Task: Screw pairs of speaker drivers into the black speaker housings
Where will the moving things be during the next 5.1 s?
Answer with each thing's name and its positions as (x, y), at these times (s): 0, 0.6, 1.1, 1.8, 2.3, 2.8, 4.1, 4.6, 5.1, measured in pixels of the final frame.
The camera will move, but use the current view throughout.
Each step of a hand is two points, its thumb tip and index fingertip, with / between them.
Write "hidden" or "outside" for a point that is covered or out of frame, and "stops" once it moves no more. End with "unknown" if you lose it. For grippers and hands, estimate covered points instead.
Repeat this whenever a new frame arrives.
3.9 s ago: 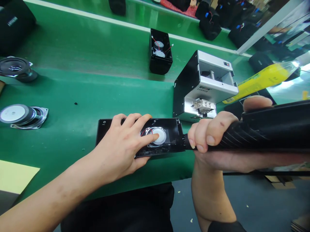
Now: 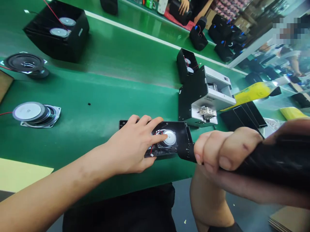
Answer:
black electric screwdriver: (257, 160) (228, 151) (226, 141) (222, 142) (221, 154) (219, 168) hidden outside outside
left hand: (153, 153)/(166, 138) (154, 154)/(165, 139) (153, 154)/(165, 139) (154, 155)/(165, 138) (155, 156)/(165, 139) (154, 156)/(165, 138) (151, 152)/(167, 133) (156, 150)/(159, 148) (154, 149)/(155, 155)

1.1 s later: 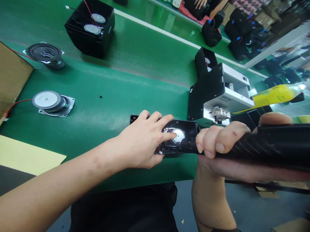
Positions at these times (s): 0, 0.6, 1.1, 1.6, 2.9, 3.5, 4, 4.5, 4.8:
black electric screwdriver: (254, 144) (248, 145) (248, 157) (248, 172) hidden outside outside hidden (285, 150)
left hand: (161, 151)/(174, 137) (162, 152)/(174, 137) (162, 153)/(174, 137) (162, 153)/(174, 137) (159, 149)/(177, 132) (165, 148)/(169, 146) (164, 146)/(164, 152) (151, 131)/(158, 137) (149, 132)/(154, 139)

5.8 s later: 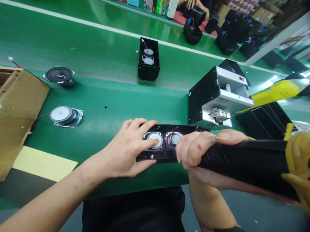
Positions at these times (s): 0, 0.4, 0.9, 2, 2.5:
black electric screwdriver: (242, 161) (247, 168) outside hidden hidden
left hand: (152, 158)/(156, 146) (153, 158)/(157, 146) (152, 155)/(157, 145) (141, 152)/(153, 138) (146, 158)/(152, 139)
right hand: (234, 157)/(224, 143) (232, 160)/(215, 154) unknown

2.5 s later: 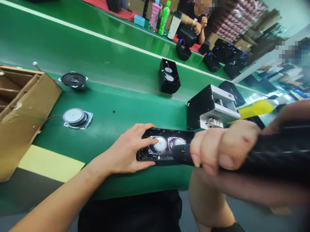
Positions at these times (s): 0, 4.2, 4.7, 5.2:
black electric screwdriver: (252, 153) (218, 143) stops
black speaker housing: (162, 146) (150, 59) stops

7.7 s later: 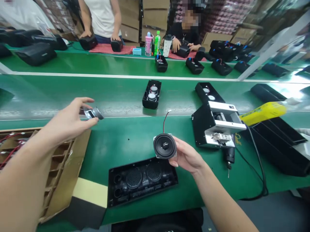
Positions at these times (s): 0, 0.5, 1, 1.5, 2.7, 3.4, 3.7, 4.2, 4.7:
round speaker driver with red wire: (165, 146) (158, 174) (149, 179) (155, 177) (153, 175) (153, 172) stops
round speaker driver with red wire: (92, 113) (96, 186) (121, 177) (132, 180) (135, 179) stops
left hand: (99, 117)/(88, 103) (82, 192)/(96, 171) (109, 178)/(119, 166) (130, 188)/(133, 173) (134, 183)/(137, 175) (134, 185)/(137, 174) (136, 184)/(138, 172) (135, 184)/(138, 173) (133, 182)/(138, 173)
right hand: (173, 142)/(162, 140) (163, 181)/(158, 162) (150, 185)/(151, 166) (160, 182)/(152, 169) (158, 178)/(153, 170) stops

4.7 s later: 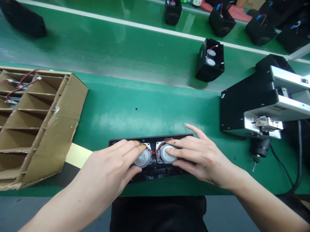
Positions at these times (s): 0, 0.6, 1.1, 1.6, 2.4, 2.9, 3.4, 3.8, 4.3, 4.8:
black electric screwdriver: (260, 148) (260, 148) (260, 148) outside outside hidden hidden hidden hidden outside
black speaker housing: (151, 159) (153, 157) (163, 157) (162, 160) (163, 163) (180, 160) (196, 157) (213, 159) (200, 156) (202, 157)
round speaker driver with red wire: (167, 153) (168, 151) (170, 150) (168, 151) (167, 152) (180, 152) (193, 152) (204, 152) (199, 151) (199, 152)
round speaker driver with red wire: (142, 156) (142, 155) hidden hidden hidden hidden (178, 149) (189, 154) hidden hidden
left hand: (140, 159)/(146, 149) (141, 162)/(147, 148) (165, 166)/(171, 152) (168, 154)/(168, 141) (168, 154)/(168, 144) unknown
right hand: (175, 162)/(168, 152) (178, 160)/(170, 154) (287, 140)/(286, 137) outside/(284, 129) unknown

